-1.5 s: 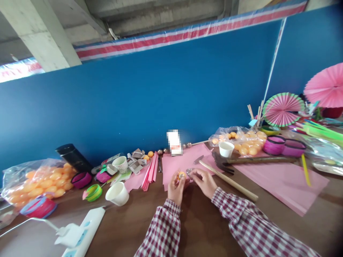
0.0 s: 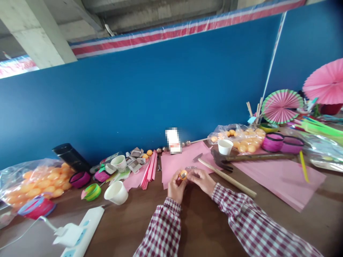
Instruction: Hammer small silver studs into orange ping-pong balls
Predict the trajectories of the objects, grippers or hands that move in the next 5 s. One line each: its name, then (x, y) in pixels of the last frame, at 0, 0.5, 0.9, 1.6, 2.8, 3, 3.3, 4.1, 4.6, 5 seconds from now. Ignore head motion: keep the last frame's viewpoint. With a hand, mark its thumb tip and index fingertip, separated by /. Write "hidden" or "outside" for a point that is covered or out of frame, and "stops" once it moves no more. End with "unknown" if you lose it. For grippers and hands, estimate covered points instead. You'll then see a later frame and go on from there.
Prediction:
orange ping-pong ball with silver studs: (184, 174) (183, 174) (184, 175) (184, 177) (184, 176) (183, 175) (184, 176) (175, 173) (174, 176) (179, 192)
small hammer with light wooden handle: (223, 175) (223, 175) (223, 175) (223, 175) (223, 175) (223, 175) (223, 175) (223, 175) (224, 177) (229, 182)
left hand: (188, 178)/(183, 168) (188, 178)/(184, 169) (189, 179)/(184, 168) (189, 181)/(186, 170) (187, 177)/(185, 170) (185, 176)/(183, 169) (182, 174)/(182, 169) (173, 173)/(172, 166) (171, 176)/(172, 170) (185, 197)/(178, 184)
right hand: (188, 176)/(189, 179) (188, 176)/(189, 179) (188, 177)/(190, 181) (188, 179)/(186, 173) (187, 179)/(185, 173) (187, 177)/(185, 172) (188, 177)/(185, 172) (208, 168)/(203, 160) (217, 174)/(214, 170) (224, 177)/(220, 173)

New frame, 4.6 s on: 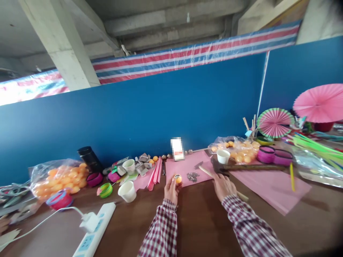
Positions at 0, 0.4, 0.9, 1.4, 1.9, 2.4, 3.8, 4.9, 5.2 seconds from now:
orange ping-pong ball with silver studs: (178, 179) (181, 192) (178, 185) (173, 184) stops
small hammer with light wooden handle: (219, 181) (223, 184) (216, 177) (206, 183) stops
left hand: (176, 178)/(176, 174) (187, 195)/(181, 185) (183, 189)/(177, 181) (177, 187)/(171, 180) (178, 186)/(173, 180) (178, 187)/(171, 179) (177, 189)/(173, 180) (176, 184)/(173, 180) (177, 185)/(172, 180)
right hand: (215, 180)/(213, 176) (221, 182)/(218, 179) (217, 178)/(212, 171) (204, 184)/(204, 178) stops

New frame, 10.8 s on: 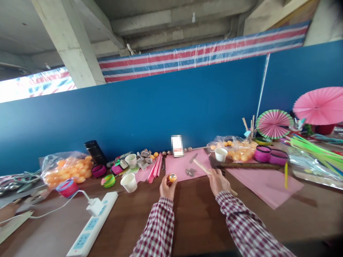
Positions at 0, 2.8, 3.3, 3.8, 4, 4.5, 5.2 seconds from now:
orange ping-pong ball with silver studs: (172, 178) (172, 178) (173, 178) (173, 178) (173, 178) (173, 178) (178, 172)
left hand: (177, 180)/(171, 175) (176, 179)/(171, 175) (176, 179)/(171, 175) (177, 180)/(172, 175) (176, 179)/(172, 174) (177, 179)/(172, 174) (182, 173)/(177, 169)

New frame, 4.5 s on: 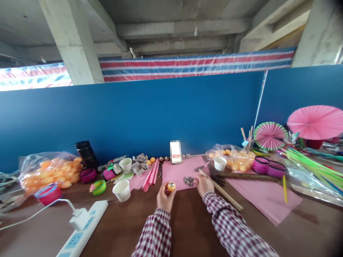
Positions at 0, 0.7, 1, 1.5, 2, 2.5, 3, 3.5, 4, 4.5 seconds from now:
orange ping-pong ball with silver studs: (171, 187) (177, 180) (179, 181) (179, 181) (182, 181) stops
small silver stud: hidden (194, 177) (189, 180) (186, 180) (185, 183) (185, 183) (184, 183) (184, 183) (185, 183) hidden
left hand: (175, 188)/(170, 183) (181, 182)/(176, 177) (183, 184)/(177, 177) (183, 184)/(179, 176) (186, 185)/(181, 177) stops
right hand: (196, 180)/(195, 180) (195, 176)/(195, 178) (190, 179)/(189, 180) (188, 180)/(187, 180) (188, 182)/(186, 184) (187, 182)/(186, 184) (187, 183)/(186, 185) (187, 183)/(186, 185) (187, 184)/(187, 187) (188, 183)/(186, 180)

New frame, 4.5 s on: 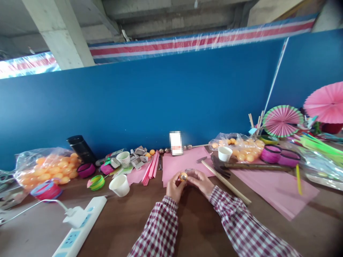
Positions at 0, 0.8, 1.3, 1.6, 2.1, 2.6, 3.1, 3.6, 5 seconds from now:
orange ping-pong ball with silver studs: (183, 176) (183, 176) (183, 176) (183, 175) (171, 171) (171, 172) stops
small hammer with light wooden handle: (222, 179) (222, 179) (222, 179) (222, 179) (222, 179) (219, 178) (213, 175) (203, 179) (203, 180)
left hand: (187, 180)/(184, 172) (187, 180)/(184, 171) (186, 180)/(184, 171) (185, 177)/(184, 172) (175, 173)/(169, 167) (175, 174)/(169, 168) stops
right hand: (189, 178)/(187, 174) (188, 178)/(189, 178) (188, 176)/(188, 175) (187, 176)/(187, 176) (207, 170)/(204, 162) (213, 172)/(209, 171) (204, 170)/(198, 164) (196, 176)/(187, 167) (195, 177)/(188, 167)

